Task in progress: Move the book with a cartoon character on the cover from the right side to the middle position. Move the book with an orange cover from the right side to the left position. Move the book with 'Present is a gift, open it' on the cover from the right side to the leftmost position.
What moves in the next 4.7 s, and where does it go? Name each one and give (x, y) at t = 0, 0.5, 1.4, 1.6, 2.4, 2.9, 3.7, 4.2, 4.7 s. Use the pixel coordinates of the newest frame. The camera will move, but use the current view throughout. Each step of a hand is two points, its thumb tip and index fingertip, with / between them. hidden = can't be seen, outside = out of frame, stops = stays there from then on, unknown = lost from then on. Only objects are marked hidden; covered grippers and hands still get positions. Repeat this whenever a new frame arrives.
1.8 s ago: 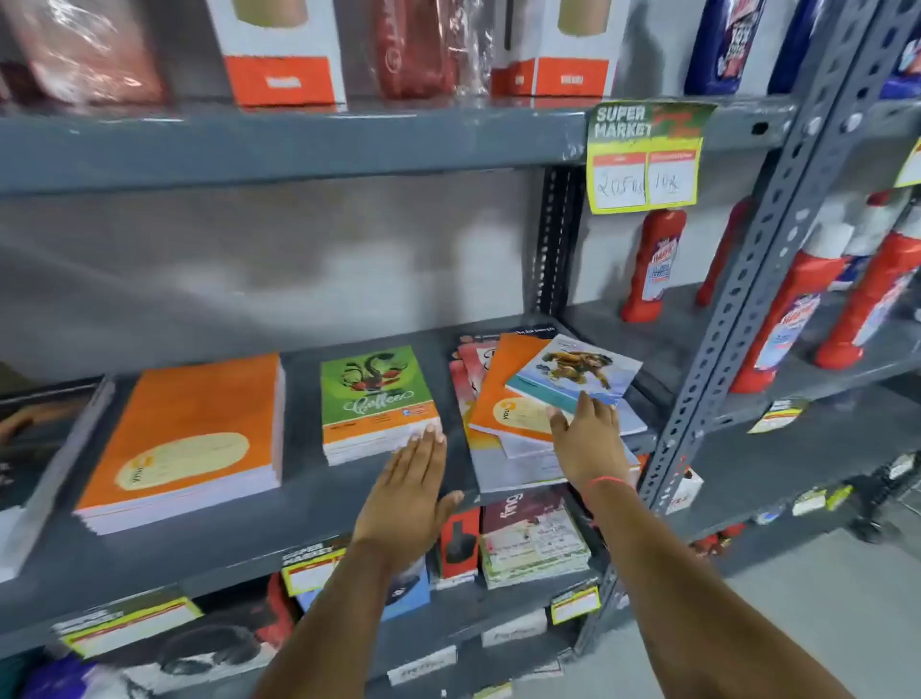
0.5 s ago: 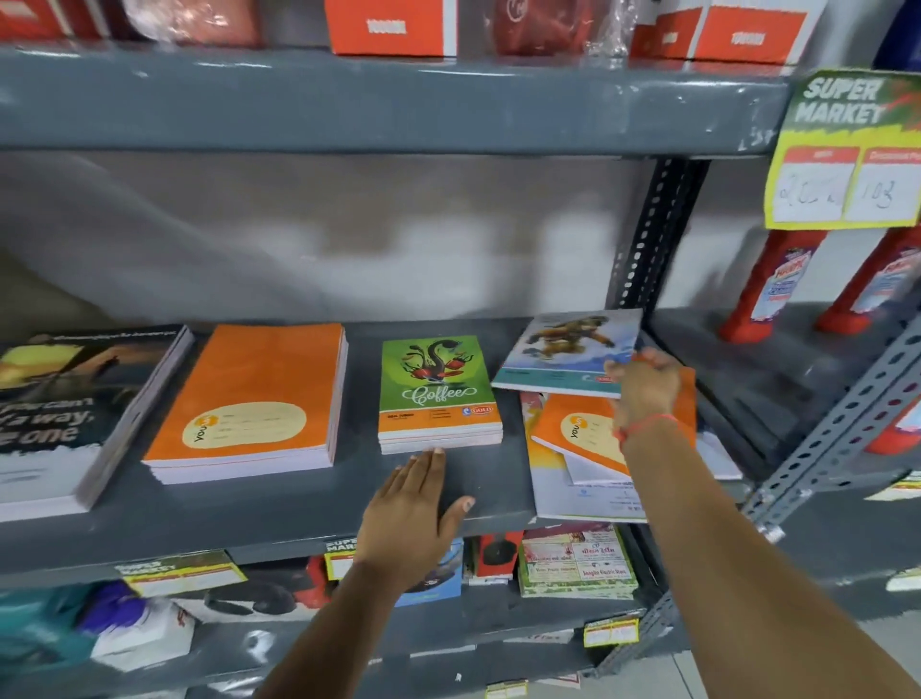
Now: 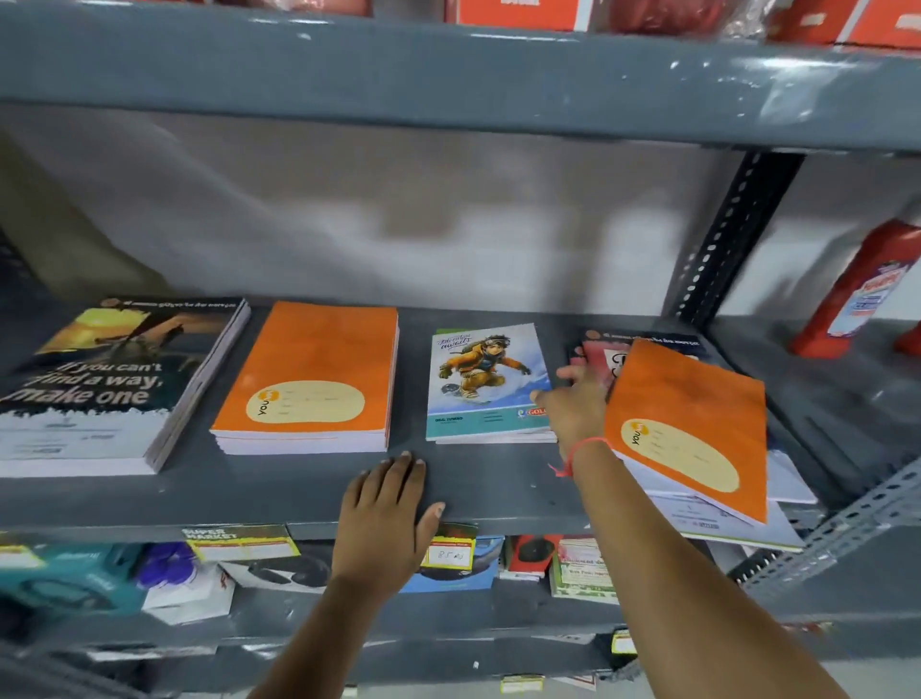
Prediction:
orange notebook with oval label: (691, 425) (691, 425) (734, 426) (724, 401) (286, 365) (303, 368) stops
'Present is a gift, open it' notebook: (676, 487) (676, 487) (676, 487) (676, 487) (676, 487) (676, 487) (684, 417) (685, 408) (598, 358)
left hand: (432, 488)/(412, 495) (460, 493)/(448, 478) (621, 417)/(626, 422) (619, 398)/(643, 409) (211, 402)/(228, 397) (218, 417)/(223, 397) (654, 462)/(659, 472) (635, 455)/(644, 445) (536, 405)/(539, 394)
right hand: (533, 391)/(552, 375) (578, 400)/(589, 396) (760, 495)/(776, 493) (741, 456)/(768, 462) (354, 404)/(363, 406) (376, 398)/(397, 379) (766, 476)/(782, 470) (818, 477)/(809, 474) (704, 417)/(724, 412)

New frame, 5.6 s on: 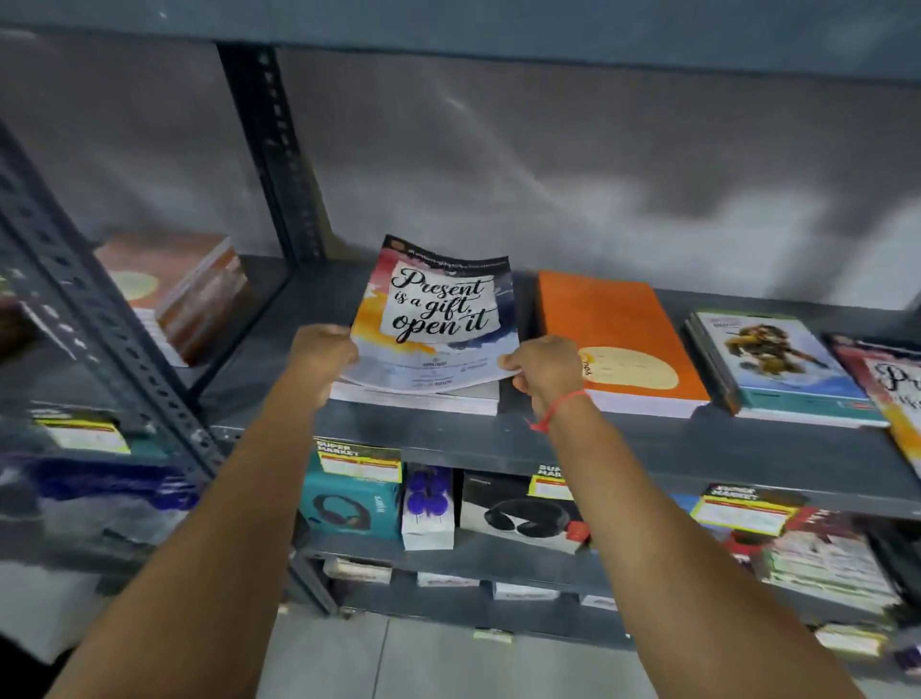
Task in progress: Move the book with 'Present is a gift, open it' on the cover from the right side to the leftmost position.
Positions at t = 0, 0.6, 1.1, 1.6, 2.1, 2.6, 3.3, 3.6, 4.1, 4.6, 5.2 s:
'Present is a gift, open it' notebook: (436, 317) (430, 332) (402, 318) (402, 318) (402, 318) (402, 318) (402, 318) (402, 318) hidden hidden hidden
'Present is a gift, open it' notebook: (892, 389) (892, 389) (892, 389) (892, 389) outside outside (719, 281) (487, 282) (423, 322) (420, 328) (414, 328)
left hand: (355, 355)/(360, 324) (340, 370)/(349, 370) (559, 324)/(550, 332) outside outside/(908, 470) outside (596, 316)/(606, 313) (405, 315)/(405, 314) (350, 364)/(347, 360) (332, 343)/(346, 342) (325, 347)/(329, 337)
right hand: (506, 368)/(522, 361) (493, 390)/(497, 385) (672, 353)/(664, 356) outside outside outside (776, 334)/(802, 324) (558, 326)/(578, 317) (492, 378)/(501, 369) (506, 362)/(524, 357) (498, 368)/(511, 356)

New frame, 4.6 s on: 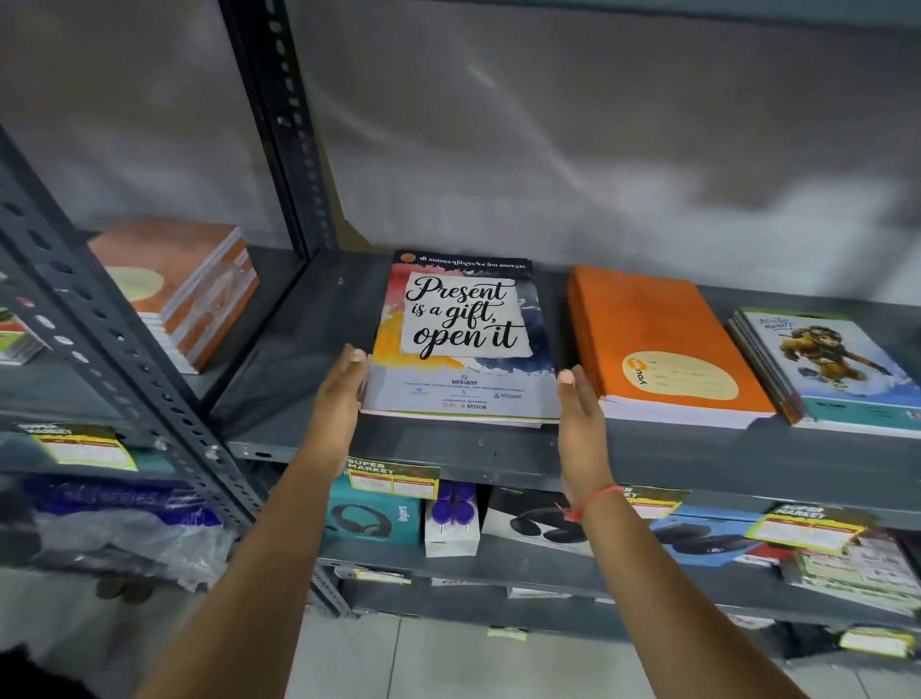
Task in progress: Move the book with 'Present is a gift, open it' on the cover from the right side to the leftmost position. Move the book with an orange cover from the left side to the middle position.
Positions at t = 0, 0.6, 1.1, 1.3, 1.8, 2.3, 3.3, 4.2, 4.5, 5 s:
left hand: (364, 351)/(375, 348) (356, 355)/(356, 341) (369, 405)/(361, 356) (365, 409)/(365, 364) (369, 400)/(371, 364) (367, 396)/(371, 362) (365, 392)/(359, 361) (360, 392)/(353, 362) stops
right hand: (557, 371)/(570, 363) (551, 379)/(557, 362) (516, 426)/(539, 370) (521, 422)/(537, 374) (526, 414)/(537, 374) (527, 416)/(538, 373) (533, 408)/(540, 374) (536, 408)/(539, 382) stops

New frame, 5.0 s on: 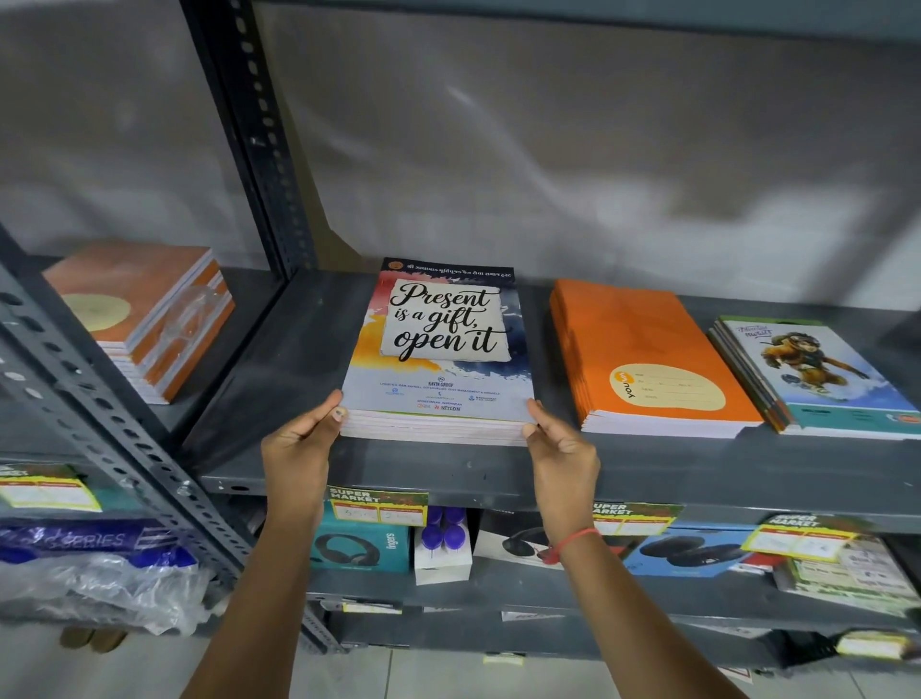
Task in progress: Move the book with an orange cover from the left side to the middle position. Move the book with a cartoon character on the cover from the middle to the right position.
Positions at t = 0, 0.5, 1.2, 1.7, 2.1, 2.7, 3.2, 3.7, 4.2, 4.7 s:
left hand: (342, 410)/(331, 385) (614, 415)/(586, 375) (603, 415)/(586, 383) (604, 410)/(584, 382) (601, 405)/(579, 384) (593, 411)/(578, 388) (598, 415)/(579, 386) (814, 413)/(762, 384) (813, 416)/(779, 386) (812, 426)/(782, 396)
right hand: (526, 426)/(526, 399) (773, 412)/(780, 395) (752, 417)/(742, 388) (744, 416)/(740, 390) (744, 414)/(737, 392) (742, 423)/(736, 396) (770, 430)/(763, 398) outside (907, 434)/(902, 390) outside/(908, 398)

